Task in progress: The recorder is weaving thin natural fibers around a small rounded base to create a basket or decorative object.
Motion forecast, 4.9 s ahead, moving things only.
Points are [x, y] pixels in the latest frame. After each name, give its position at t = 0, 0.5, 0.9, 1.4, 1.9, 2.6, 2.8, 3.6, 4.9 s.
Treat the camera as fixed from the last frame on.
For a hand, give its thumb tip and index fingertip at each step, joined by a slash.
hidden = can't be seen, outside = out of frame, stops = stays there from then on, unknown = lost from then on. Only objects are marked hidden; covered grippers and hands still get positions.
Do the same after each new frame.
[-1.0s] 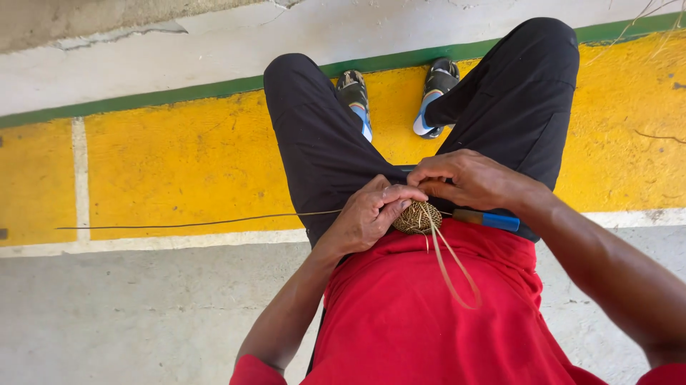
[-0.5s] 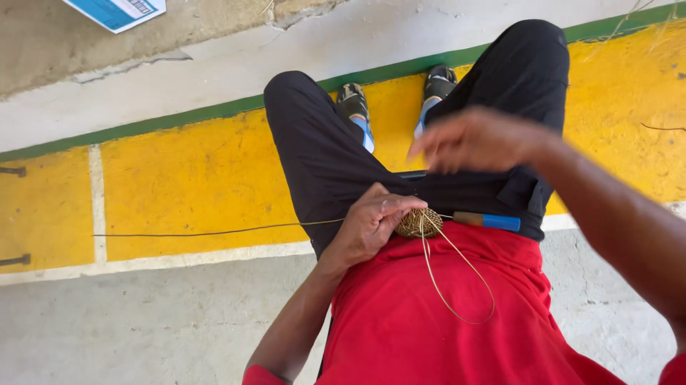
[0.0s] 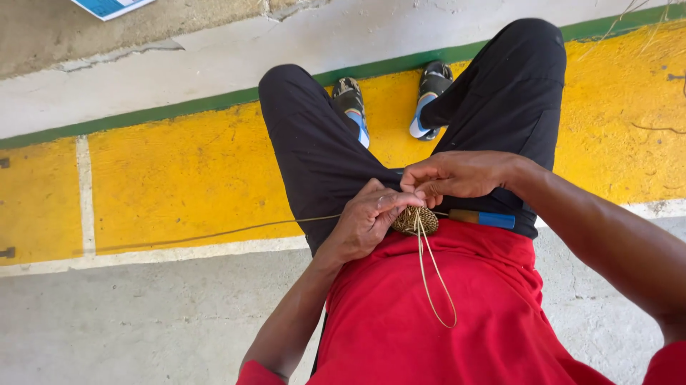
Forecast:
small round woven basket base: [416, 220] [416, 212] [417, 213] [417, 213] [416, 213] [416, 211] [414, 212] [421, 212] [427, 209]
thin pale weaving fiber: [448, 299] [427, 162] [417, 157] [414, 142] [430, 119] [460, 75] [451, 105] [427, 235] hidden
left hand: [407, 207]/[421, 197] [407, 196]/[418, 186] [407, 196]/[418, 188] [405, 197]/[411, 193] [404, 194]/[417, 187] [405, 193]/[419, 185] [406, 193]/[418, 184] [412, 198]/[423, 188] [409, 193]/[422, 188]
right hand: [414, 193]/[415, 198] [446, 141]/[443, 142] [420, 122]/[435, 131] [411, 71]/[425, 82] unknown

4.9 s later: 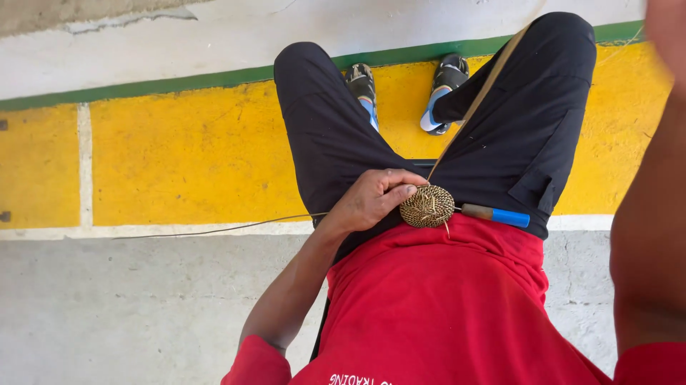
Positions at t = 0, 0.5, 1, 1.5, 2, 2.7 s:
thin pale weaving fiber: hidden [485, 73] [471, 83] [501, 125] [509, 149] [513, 196]

